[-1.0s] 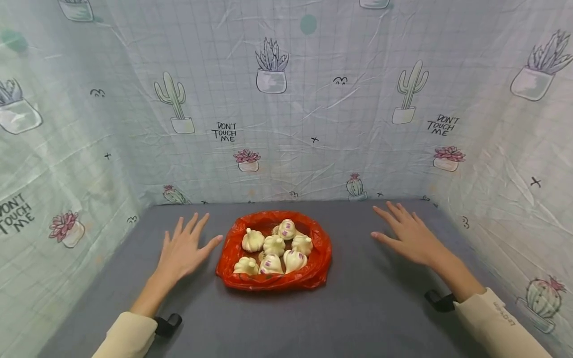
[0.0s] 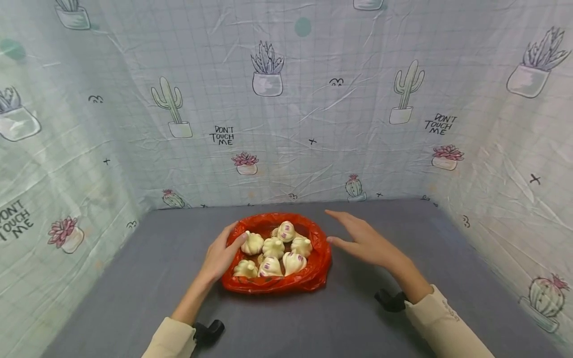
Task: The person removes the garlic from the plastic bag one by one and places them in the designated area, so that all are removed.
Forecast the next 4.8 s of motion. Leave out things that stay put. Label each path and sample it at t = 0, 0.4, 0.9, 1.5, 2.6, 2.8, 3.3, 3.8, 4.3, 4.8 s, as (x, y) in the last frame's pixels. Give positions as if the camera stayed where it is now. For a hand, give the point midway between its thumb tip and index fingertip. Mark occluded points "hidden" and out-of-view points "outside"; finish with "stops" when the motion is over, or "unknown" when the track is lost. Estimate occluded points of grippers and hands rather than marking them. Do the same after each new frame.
white garlic bulb: (302, 247) (302, 247) (302, 247) (301, 246) (301, 244) (301, 240) (306, 230) (314, 222) (320, 219) (321, 218)
left hand: (240, 228) (237, 231) (234, 238) (234, 240) stops
right hand: (324, 227) (302, 232) (299, 234) (301, 246) (299, 236) (299, 231) (305, 221) (315, 213) (322, 209) (324, 207)

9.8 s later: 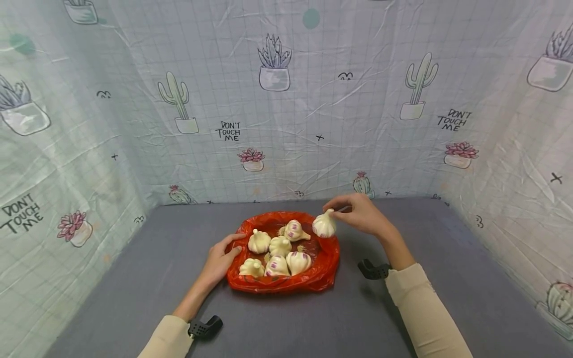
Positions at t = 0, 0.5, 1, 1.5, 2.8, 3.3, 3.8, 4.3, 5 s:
white garlic bulb: (324, 226) (323, 226) (321, 230) (321, 232) (334, 222) (349, 221) (355, 227) stops
right hand: (325, 212) (324, 214) (319, 218) (318, 218) (334, 208) (348, 208) (352, 214) stops

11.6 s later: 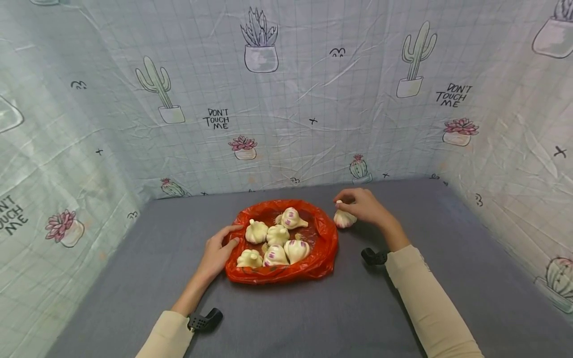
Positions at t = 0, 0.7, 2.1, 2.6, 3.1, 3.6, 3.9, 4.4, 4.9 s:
right hand: (334, 204) (323, 213) (344, 204) (343, 203) (338, 201) (327, 197) (303, 200) (279, 210) (283, 221)

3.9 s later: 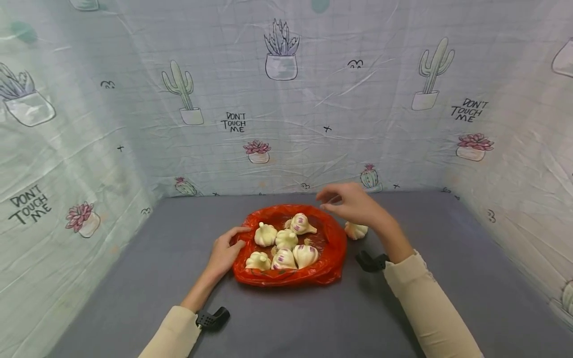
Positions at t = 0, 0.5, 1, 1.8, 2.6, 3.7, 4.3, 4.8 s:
purple-marked garlic bulb: (300, 224) (300, 224) (297, 225) (295, 222) (304, 203) (357, 197) (376, 198) (384, 203)
right hand: (316, 205) (291, 213) (294, 225) (291, 223) (301, 204) (355, 196) (374, 195) (382, 199)

